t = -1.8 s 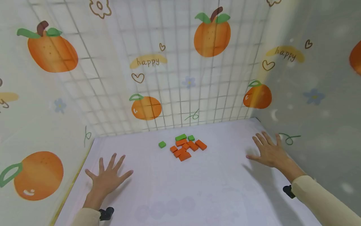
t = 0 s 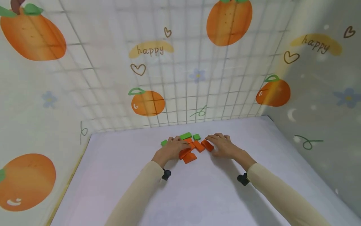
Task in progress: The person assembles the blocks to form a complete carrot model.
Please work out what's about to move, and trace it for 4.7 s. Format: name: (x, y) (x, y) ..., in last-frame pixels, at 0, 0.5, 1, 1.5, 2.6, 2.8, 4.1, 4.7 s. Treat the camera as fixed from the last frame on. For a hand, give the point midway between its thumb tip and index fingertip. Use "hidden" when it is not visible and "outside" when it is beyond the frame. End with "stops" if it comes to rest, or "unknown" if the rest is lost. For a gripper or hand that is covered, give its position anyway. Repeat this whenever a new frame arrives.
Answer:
orange rectangular block: (184, 153) (182, 155) (171, 171) stops
orange rectangular block: (208, 146) (208, 146) (207, 145) (209, 149) (181, 168) (179, 168) stops
left hand: (184, 151) (183, 156) (172, 171) stops
right hand: (208, 145) (206, 144) (206, 145) (207, 149) (178, 168) (176, 169) (196, 145) (196, 146)

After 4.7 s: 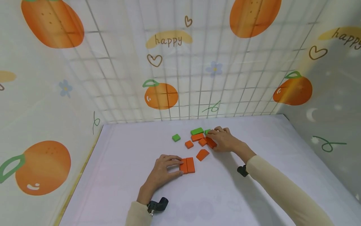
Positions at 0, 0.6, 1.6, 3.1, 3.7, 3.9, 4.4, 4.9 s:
orange rectangular block: (211, 143) (211, 146) (199, 165) stops
small orange square block: (189, 144) (189, 144) (189, 144) (189, 144) (192, 148) (192, 155) (190, 175) (189, 177)
right hand: (208, 142) (209, 147) (197, 166) (189, 144) (192, 149) (193, 157) (192, 175) (190, 176)

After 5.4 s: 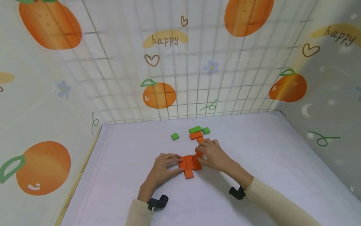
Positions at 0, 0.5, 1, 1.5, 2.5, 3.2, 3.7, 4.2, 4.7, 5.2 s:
small orange square block: (201, 140) (201, 141) (205, 140) (204, 158) (196, 173) stops
orange rectangular block: (196, 135) (196, 135) (196, 135) (196, 135) (196, 135) (196, 135) (196, 135) (193, 139) (187, 148) (187, 152)
right hand: (195, 155) (199, 141) (203, 142) (203, 159) (195, 173) (199, 143) (198, 136) (196, 140) (191, 148) (190, 151)

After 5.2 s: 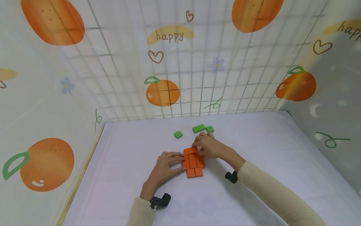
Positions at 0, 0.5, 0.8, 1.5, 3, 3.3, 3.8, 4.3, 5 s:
orange rectangular block: (190, 151) (191, 151) (191, 151) (191, 151) (190, 149) (193, 147) (197, 169) (197, 181) (197, 180)
right hand: (194, 150) (198, 146) (204, 149) (206, 151) (192, 149) (196, 149) (200, 169) (199, 180) (207, 151)

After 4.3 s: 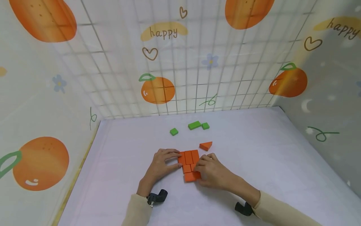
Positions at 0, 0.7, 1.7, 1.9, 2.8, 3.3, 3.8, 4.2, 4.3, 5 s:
orange triangular block: (206, 146) (206, 146) (200, 162) (196, 175) (194, 183) stops
green rectangular block: (195, 125) (195, 125) (195, 125) (195, 125) (195, 125) (195, 125) (194, 126) (190, 136) (189, 138) (186, 147)
right hand: (195, 176) (203, 147) (200, 164) (197, 175) (195, 160) (197, 128) (195, 126) (193, 136) (192, 139) (190, 146)

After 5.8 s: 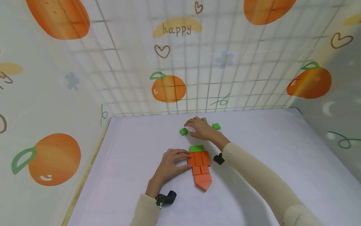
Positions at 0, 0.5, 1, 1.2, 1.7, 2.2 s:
small green square block: (183, 131) (184, 139) (186, 145) stops
right hand: (186, 130) (185, 139) (186, 143) (188, 142) (212, 128) (214, 131)

